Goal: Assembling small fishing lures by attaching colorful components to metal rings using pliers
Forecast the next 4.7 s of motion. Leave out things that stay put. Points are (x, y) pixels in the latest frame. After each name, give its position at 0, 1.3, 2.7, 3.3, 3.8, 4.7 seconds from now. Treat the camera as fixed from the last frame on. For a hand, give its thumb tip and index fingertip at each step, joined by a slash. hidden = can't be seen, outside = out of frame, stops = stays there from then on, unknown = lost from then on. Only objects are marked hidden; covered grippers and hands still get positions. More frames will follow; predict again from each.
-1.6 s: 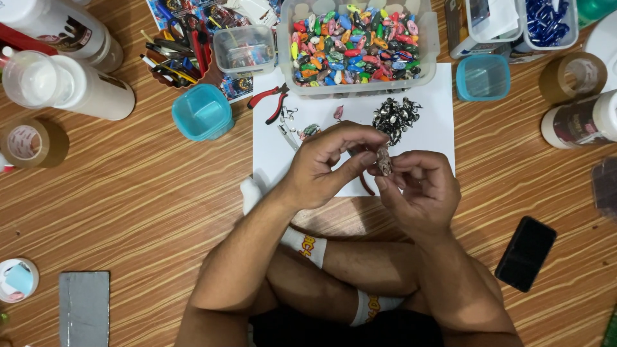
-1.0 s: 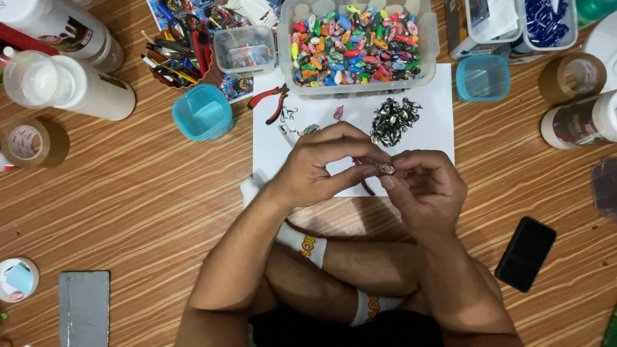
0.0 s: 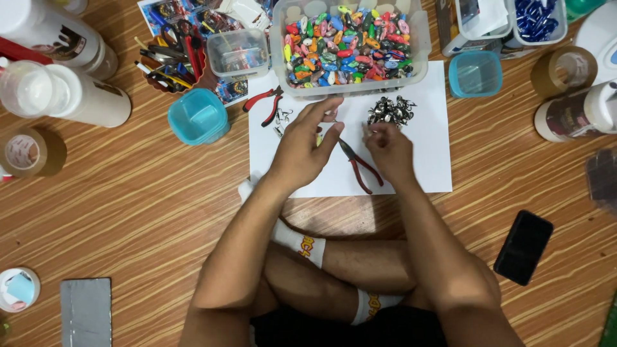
metal hook with spinner blade: hidden hidden (406, 124) (399, 130) (396, 122) (404, 145)
left hand: (340, 128)/(339, 101) (343, 135)/(346, 116) (360, 146)/(365, 129) (391, 131)/(396, 116) (392, 132)/(392, 105) (406, 159)/(398, 111)
right hand: (368, 141)/(370, 131) (401, 120)/(404, 113) (407, 131)/(409, 126) (418, 138)/(422, 120) (494, 165)/(482, 160) (412, 153)/(400, 153)

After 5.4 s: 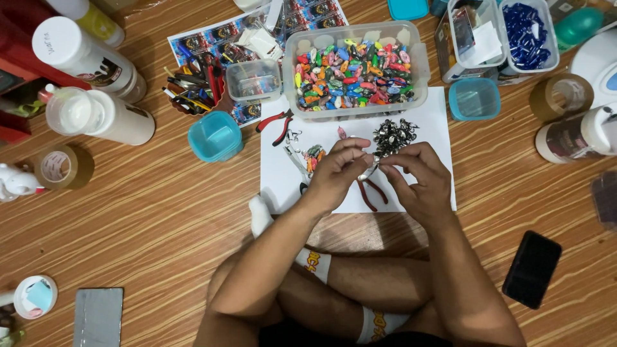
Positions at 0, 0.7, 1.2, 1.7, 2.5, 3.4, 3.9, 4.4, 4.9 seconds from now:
metal hook with spinner blade: (371, 169) (376, 161) (404, 165) (413, 129) (415, 121) (378, 132) (383, 155) (384, 149) (381, 148)
pink lure body: hidden hidden hidden hidden hidden (369, 121) (387, 138) (380, 141) (379, 142)
left hand: (371, 161)/(373, 166) (374, 164)/(375, 154) (361, 164)/(360, 162) (379, 146)/(376, 132) (367, 96)/(369, 89) (360, 126)/(370, 108) (382, 144)/(388, 127) (372, 134)/(387, 127) (372, 133)/(387, 129)
right hand: (383, 164)/(381, 158) (383, 164)/(375, 155) (407, 172)/(408, 164) (421, 131)/(419, 128) (424, 111)/(419, 102) (389, 137)/(383, 127) (397, 140)/(388, 141) (387, 154)/(376, 148) (384, 159)/(374, 149)

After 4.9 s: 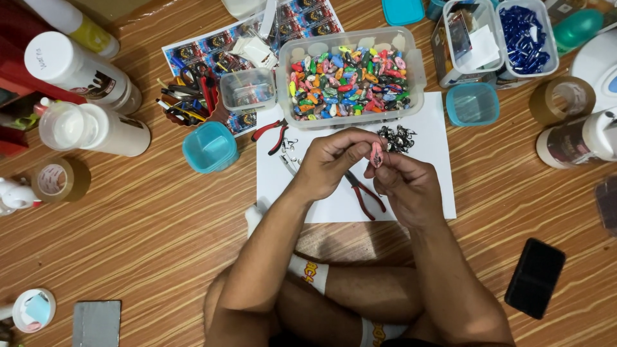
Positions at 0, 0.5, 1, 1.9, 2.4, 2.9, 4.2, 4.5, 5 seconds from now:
metal hook with spinner blade: (379, 159) (378, 160) (372, 173) (363, 193) (367, 202) (367, 204) (375, 162) (379, 160) (372, 172)
pink lure body: (376, 153) (376, 155) (379, 155) hidden hidden (357, 169) (363, 159) (360, 154) (358, 150)
left hand: (368, 146)/(383, 142) (368, 149)/(383, 142) (372, 160)/(379, 150) (365, 168)/(371, 172) (371, 168)/(374, 163) (367, 177)/(365, 164) (350, 157)/(361, 141) (360, 167)/(360, 140) (345, 147)/(357, 128)
right hand: (382, 170)/(372, 160) (383, 171)/(373, 161) (385, 162)/(377, 161) (372, 173)/(369, 173) (374, 172)/(366, 170) (371, 172)/(359, 172) (394, 156)/(382, 147) (394, 160)/(385, 149) (376, 180)/(381, 170)

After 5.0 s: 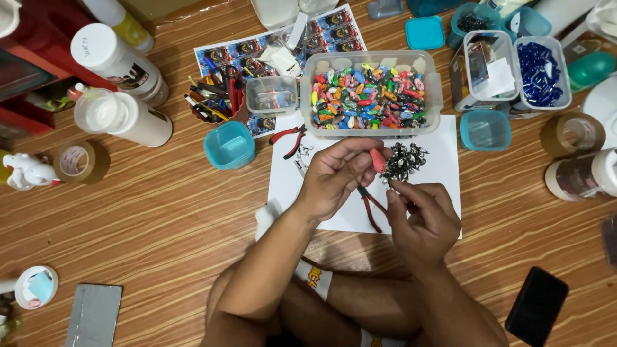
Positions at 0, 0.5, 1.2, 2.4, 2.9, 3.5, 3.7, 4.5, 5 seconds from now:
pink lure body: (378, 160) (373, 156) (387, 173) (390, 182) (383, 170) (371, 155) (386, 166) (389, 181) (385, 184)
left hand: (367, 156)/(379, 140) (359, 147)/(375, 138) (374, 165)/(389, 159) (383, 174)/(391, 168) (398, 176)/(383, 161) (385, 159)/(369, 149) (394, 168)/(392, 159) (389, 182)/(397, 171) (391, 190)/(393, 182)
right hand: (391, 191)/(398, 182) (390, 191)/(393, 183) (391, 191)/(397, 183) (389, 193)/(395, 186) (384, 186)/(387, 183) (380, 183)/(380, 179) (393, 175)/(389, 166) (403, 187)/(404, 163) (400, 187)/(397, 178)

